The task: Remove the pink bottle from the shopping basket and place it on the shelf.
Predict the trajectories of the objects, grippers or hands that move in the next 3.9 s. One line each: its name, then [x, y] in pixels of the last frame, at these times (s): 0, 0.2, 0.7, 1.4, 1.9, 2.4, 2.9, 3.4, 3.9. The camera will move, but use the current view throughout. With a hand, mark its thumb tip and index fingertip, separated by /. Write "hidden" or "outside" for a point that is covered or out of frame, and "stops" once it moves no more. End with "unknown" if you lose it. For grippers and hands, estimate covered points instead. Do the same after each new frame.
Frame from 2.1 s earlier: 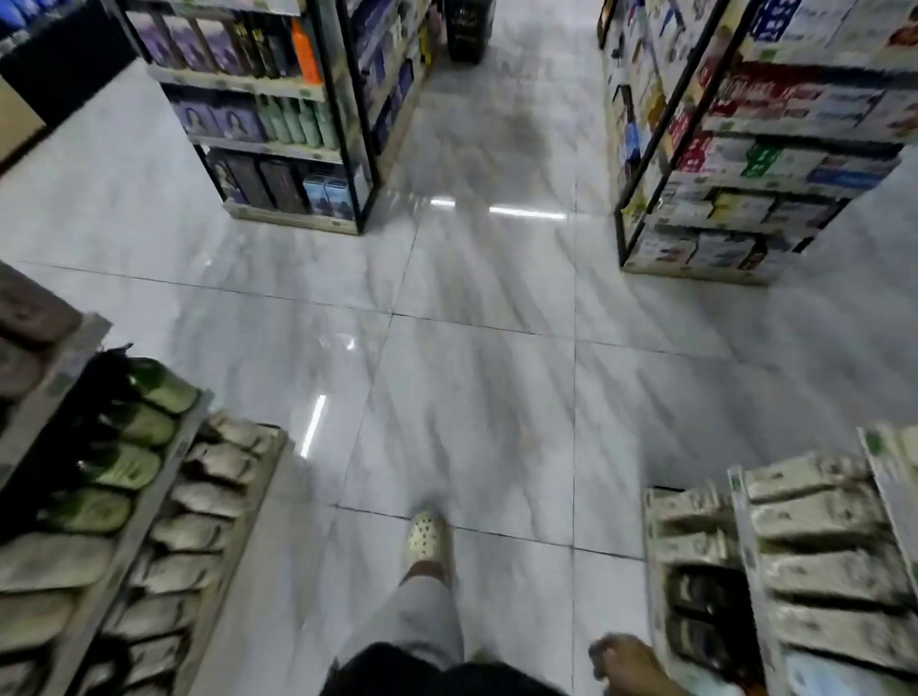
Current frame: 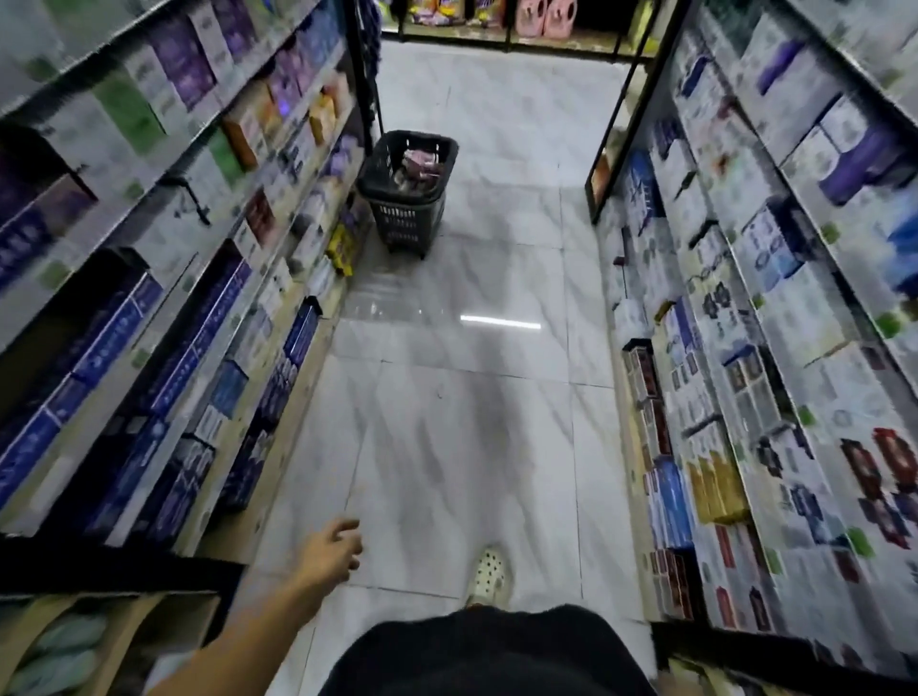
pink square pump bottle: hidden hidden hidden hidden [416, 159] [416, 159] [413, 167] [416, 145] [395, 27]
pink square pump bottle: hidden hidden hidden hidden [420, 148] [420, 148] [414, 157] [421, 131] [405, 12]

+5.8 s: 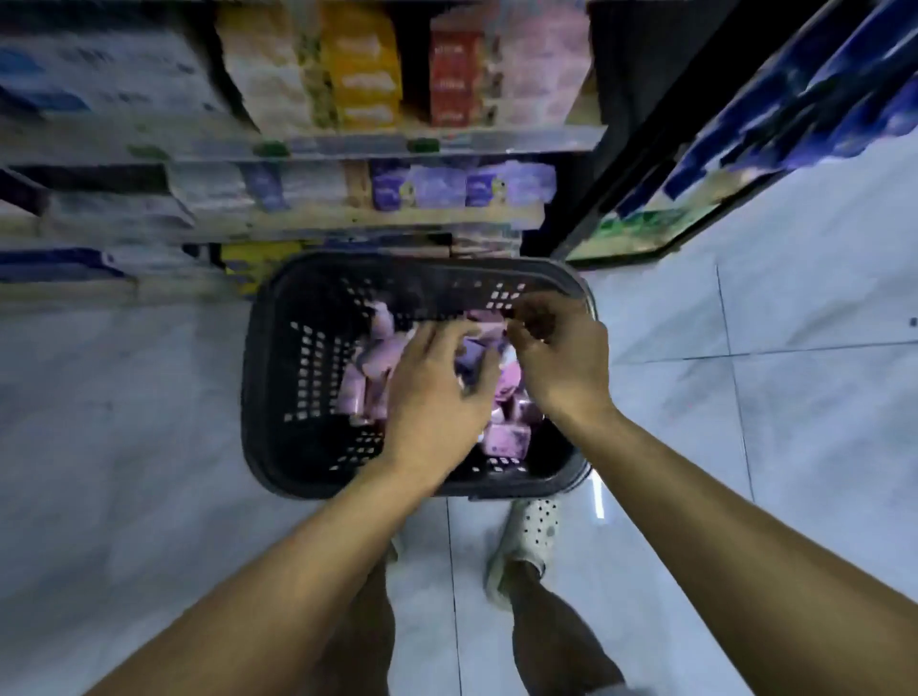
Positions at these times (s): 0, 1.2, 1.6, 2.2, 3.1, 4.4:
pink square pump bottle: [505, 438] [477, 440] [471, 186] hidden hidden hidden
pink square pump bottle: hidden [465, 396] [560, 40] hidden hidden hidden
left hand: [508, 388]/[499, 378] [449, 411]/[448, 421] outside/[414, 25] unknown
right hand: [517, 321]/[511, 299] [456, 399]/[464, 390] outside unknown

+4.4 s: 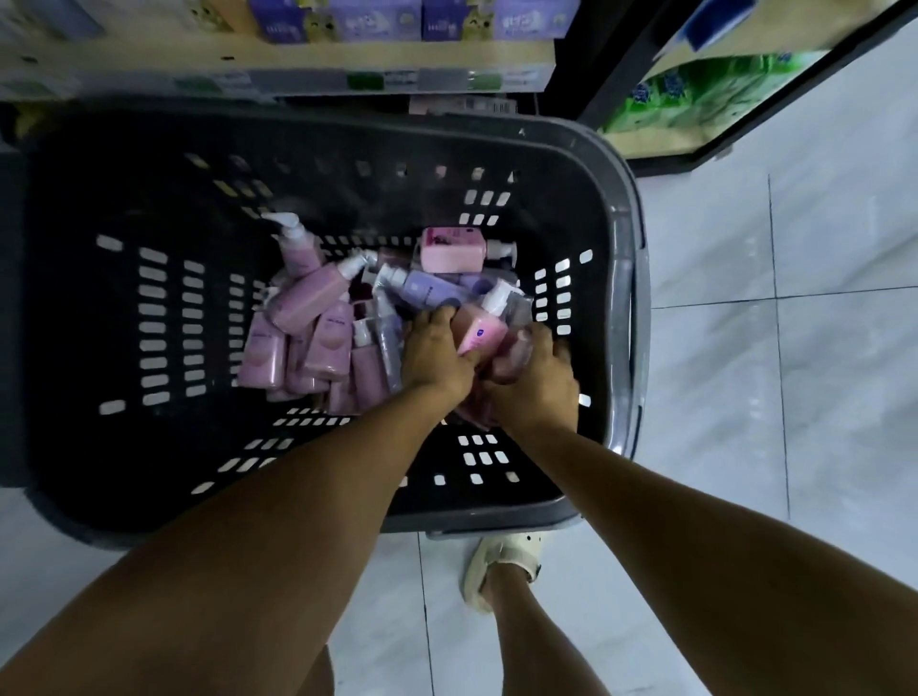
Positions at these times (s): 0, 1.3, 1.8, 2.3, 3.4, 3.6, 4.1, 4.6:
pink square pump bottle: hidden hidden hidden [437, 416] [453, 358] [424, 108] hidden hidden
pink square pump bottle: hidden hidden hidden [507, 344] [520, 285] [687, 21] hidden hidden

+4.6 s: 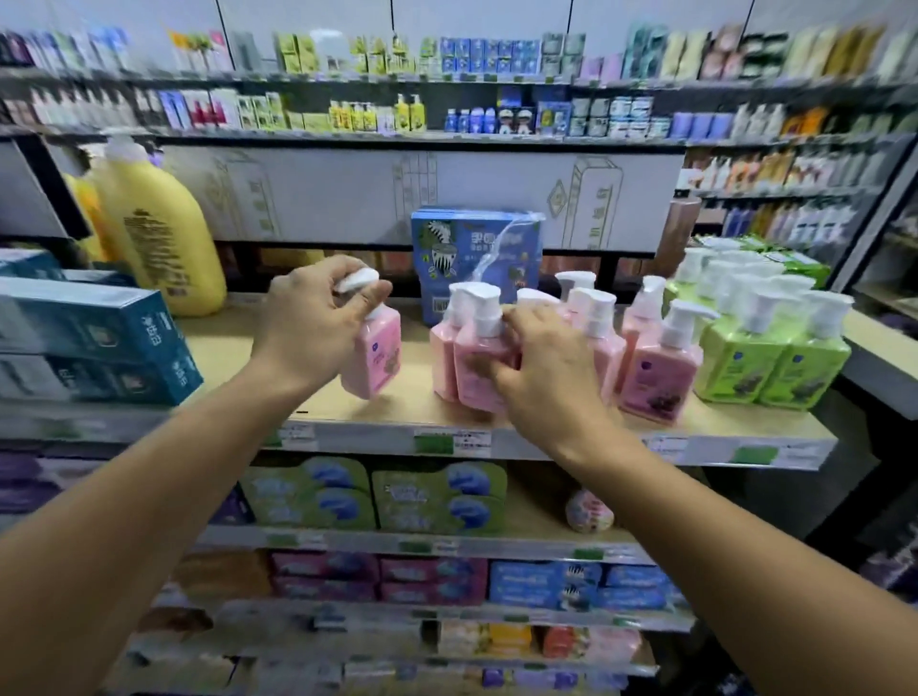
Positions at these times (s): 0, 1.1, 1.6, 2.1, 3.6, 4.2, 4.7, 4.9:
tapered lilac-pink pump bottle: hidden hidden hidden outside outside [244, 338] [262, 309] [262, 309]
pink square pump bottle: outside outside outside outside [587, 680] [511, 378] [583, 384] [679, 321]
left hand: [386, 275]/[376, 278] outside outside outside [403, 678]/[373, 600] [268, 283]/[252, 234] [306, 314]/[302, 285] [479, 353]/[488, 327]
right hand: [467, 356]/[487, 334] outside unknown

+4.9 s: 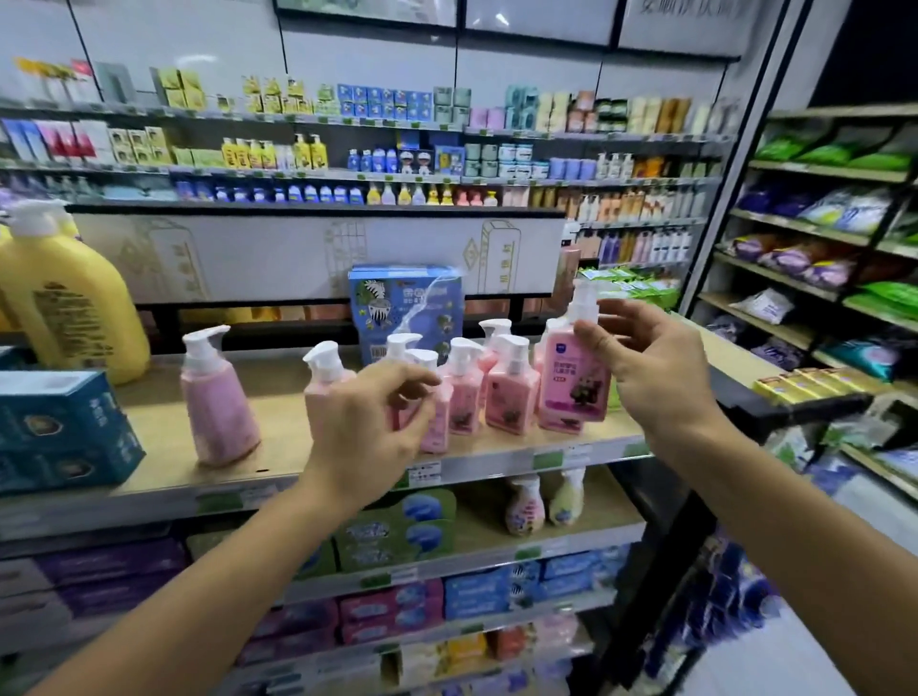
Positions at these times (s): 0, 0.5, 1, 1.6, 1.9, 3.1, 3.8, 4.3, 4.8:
pink square pump bottle: [492, 349] [492, 349] [492, 349] [492, 349] [492, 349] [492, 349] [492, 349] [516, 347] [535, 338]
pink square pump bottle: [559, 416] [559, 416] [598, 386] [590, 249] [560, 258] [584, 294] [668, 269] stops
pink square pump bottle: [575, 367] [637, 279] [604, 268] [574, 252] [549, 282] [542, 333] [581, 334] stops
left hand: [434, 401]/[441, 380] [585, 352]/[579, 317] [608, 354]/[588, 345] [554, 199]/[531, 199] [524, 224]/[507, 223] [522, 298]/[514, 291] [520, 331]/[516, 327] [505, 328]/[514, 324] [509, 325]/[498, 314]
right hand: [579, 322]/[593, 300] [646, 236]/[646, 230] [616, 229]/[596, 227] [572, 222]/[574, 211] [538, 254]/[530, 219] [538, 323]/[521, 303] [551, 351]/[529, 338] [560, 310]/[551, 334] [543, 327]/[532, 311]

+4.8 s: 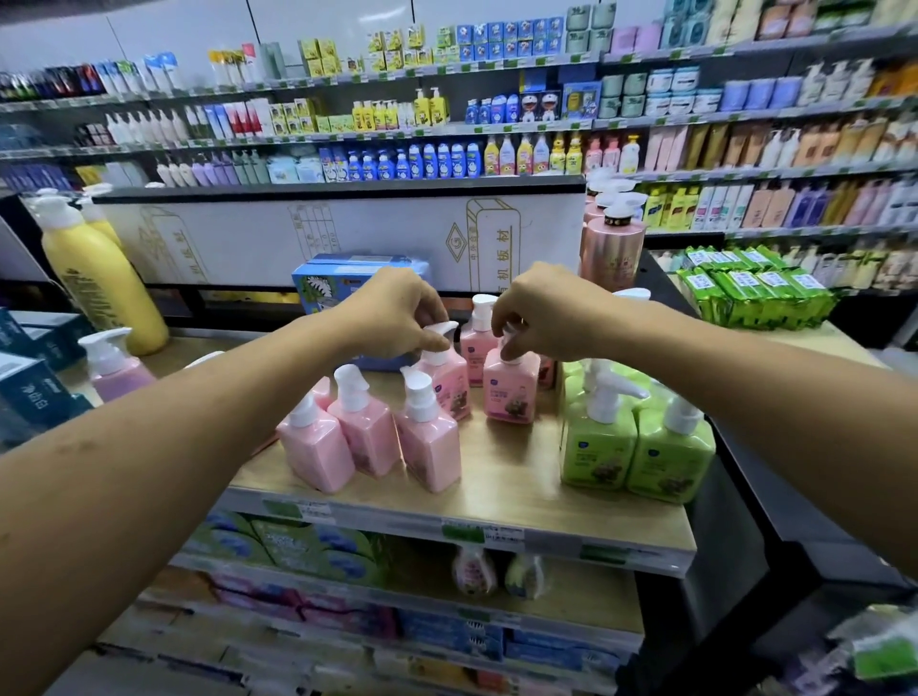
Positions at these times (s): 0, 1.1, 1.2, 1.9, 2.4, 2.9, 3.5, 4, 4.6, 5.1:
pink square pump bottle: [445, 377] [481, 331] stops
pink square pump bottle: [511, 382] [531, 331] stops
pink square pump bottle: [366, 428] [366, 428] [366, 428] [355, 439] [377, 419] [453, 400] [478, 395] [466, 412] stops
pink square pump bottle: [429, 442] [429, 442] [429, 442] [452, 412] [471, 404] [525, 389] [533, 396] [510, 424] stops
pink square pump bottle: [300, 387] [300, 387] [300, 387] [300, 387] [300, 387] [300, 387] [300, 387] [300, 387] [302, 414] [306, 411]
pink square pump bottle: [316, 446] [316, 446] [316, 446] [316, 446] [316, 446] [316, 446] [316, 446] [316, 446] [343, 439] [363, 442]
left hand: [451, 346]/[447, 328] [422, 330]/[425, 326] [399, 340]/[403, 343] [386, 389]/[377, 378] [388, 362]/[382, 358] [465, 353]/[461, 341] [488, 347]/[493, 323] [295, 314]/[299, 310] [316, 358]/[314, 353] [312, 368]/[314, 349]
right hand: [496, 354]/[492, 329] [405, 378]/[418, 358] [383, 418]/[392, 379] [439, 361]/[423, 366] [458, 357]/[488, 356] [500, 338]/[509, 320] [510, 353]/[525, 340] [309, 397]/[333, 367] [350, 390]/[329, 405] [371, 409]/[346, 402]

